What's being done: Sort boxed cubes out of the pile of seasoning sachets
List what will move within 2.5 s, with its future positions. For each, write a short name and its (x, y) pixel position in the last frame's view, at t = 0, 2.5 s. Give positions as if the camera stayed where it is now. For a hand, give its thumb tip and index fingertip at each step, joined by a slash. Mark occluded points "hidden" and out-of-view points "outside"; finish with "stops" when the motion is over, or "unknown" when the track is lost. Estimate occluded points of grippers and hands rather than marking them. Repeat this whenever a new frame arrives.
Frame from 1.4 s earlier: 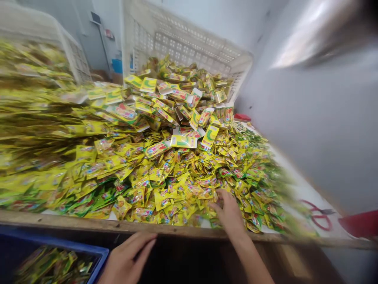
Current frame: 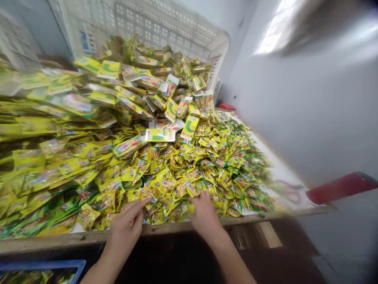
small yellow-green seasoning box: (129, 146) (139, 161)
yellow seasoning sachet: (193, 195) (189, 186)
left hand: (143, 210)/(151, 199) (139, 172)/(134, 156)
right hand: (196, 213)/(191, 207) (186, 193)/(188, 186)

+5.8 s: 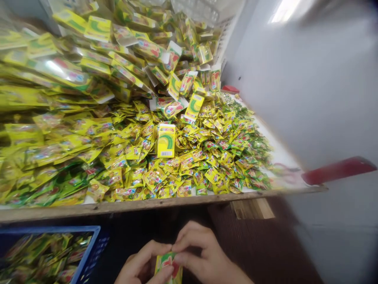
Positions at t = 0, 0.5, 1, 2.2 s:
small yellow-green seasoning box: (167, 140) (167, 140) (167, 140) (165, 199)
right hand: (174, 265)/(171, 258) (201, 178)/(193, 175) (201, 187)/(197, 182) (176, 171)/(175, 168)

